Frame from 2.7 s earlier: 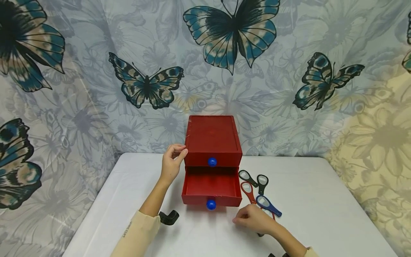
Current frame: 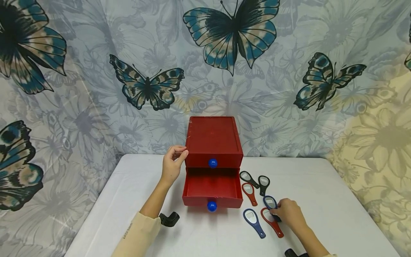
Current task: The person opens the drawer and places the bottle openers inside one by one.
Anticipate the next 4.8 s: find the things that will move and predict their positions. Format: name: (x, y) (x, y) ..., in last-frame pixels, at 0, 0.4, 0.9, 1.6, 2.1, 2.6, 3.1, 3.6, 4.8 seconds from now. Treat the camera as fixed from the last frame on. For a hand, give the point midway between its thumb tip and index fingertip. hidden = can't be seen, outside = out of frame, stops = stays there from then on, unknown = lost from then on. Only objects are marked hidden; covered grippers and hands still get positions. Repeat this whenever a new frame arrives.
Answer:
blue bottle opener: (272, 206) (271, 206) (268, 194) (245, 184) (220, 182) (205, 184) (198, 186) stops
right hand: (280, 213) (280, 214) (276, 199) (252, 189) (228, 188) (212, 189) (205, 190) (203, 190) (251, 195)

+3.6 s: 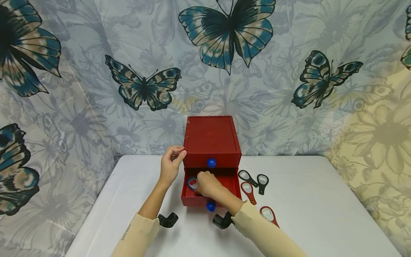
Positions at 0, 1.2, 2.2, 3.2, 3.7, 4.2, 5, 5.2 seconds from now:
red bottle opener: (270, 218) (270, 218) (271, 219) (272, 219) (272, 219) (267, 214) (239, 184) (226, 182)
right hand: (201, 190) (250, 194) (275, 219) (279, 226) (278, 225) (275, 218) (248, 188) (234, 186)

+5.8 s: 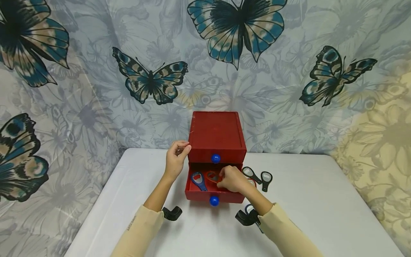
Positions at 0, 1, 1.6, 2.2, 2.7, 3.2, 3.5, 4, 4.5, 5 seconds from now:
black bottle opener: (266, 180) (266, 180) (266, 180) (266, 180) (270, 181) (271, 182) (269, 181) (265, 173) (252, 173) (236, 178)
right hand: (224, 183) (230, 174) (267, 173) (275, 185) (279, 188) (278, 188) (277, 185) (273, 177) (261, 178) (246, 183)

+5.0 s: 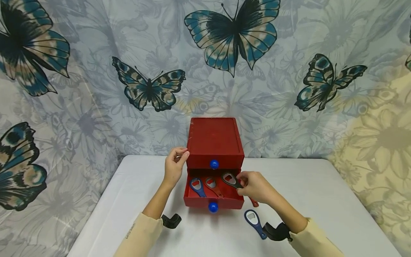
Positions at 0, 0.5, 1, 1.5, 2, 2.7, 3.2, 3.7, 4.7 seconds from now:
black bottle opener: (234, 182) (229, 181) (224, 179) hidden hidden hidden (228, 184) stops
right hand: (244, 187) (237, 186) (234, 184) (231, 183) (231, 190) (220, 187) (213, 210) (214, 229) (216, 210)

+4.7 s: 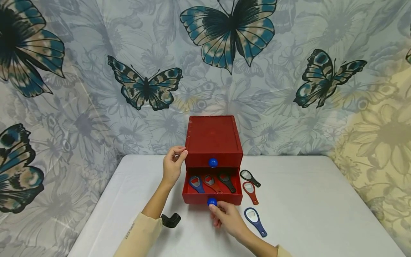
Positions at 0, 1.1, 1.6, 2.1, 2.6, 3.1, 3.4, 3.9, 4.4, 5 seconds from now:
red drawer with blue knob: (213, 188) (213, 172) stops
red drawer with blue knob: hidden (211, 184) (211, 184) (212, 184) (212, 184) (212, 186) (213, 195) (214, 202) stops
right hand: (215, 209) (215, 181) (219, 187) (218, 191) (217, 191) (217, 197) (218, 211) (218, 225) (219, 226) (246, 220)

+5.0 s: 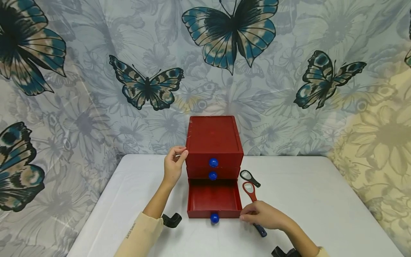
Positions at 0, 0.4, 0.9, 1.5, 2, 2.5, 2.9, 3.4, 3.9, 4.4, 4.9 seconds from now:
blue bottle opener: (256, 224) (256, 224) (255, 219) (254, 220) (254, 222) (255, 218) (255, 208) (240, 196) (217, 197) (206, 195) (201, 197)
right hand: (246, 220) (259, 210) (260, 223) (262, 225) (263, 226) (263, 221) (263, 211) (248, 200) (223, 200) (211, 198) (206, 201)

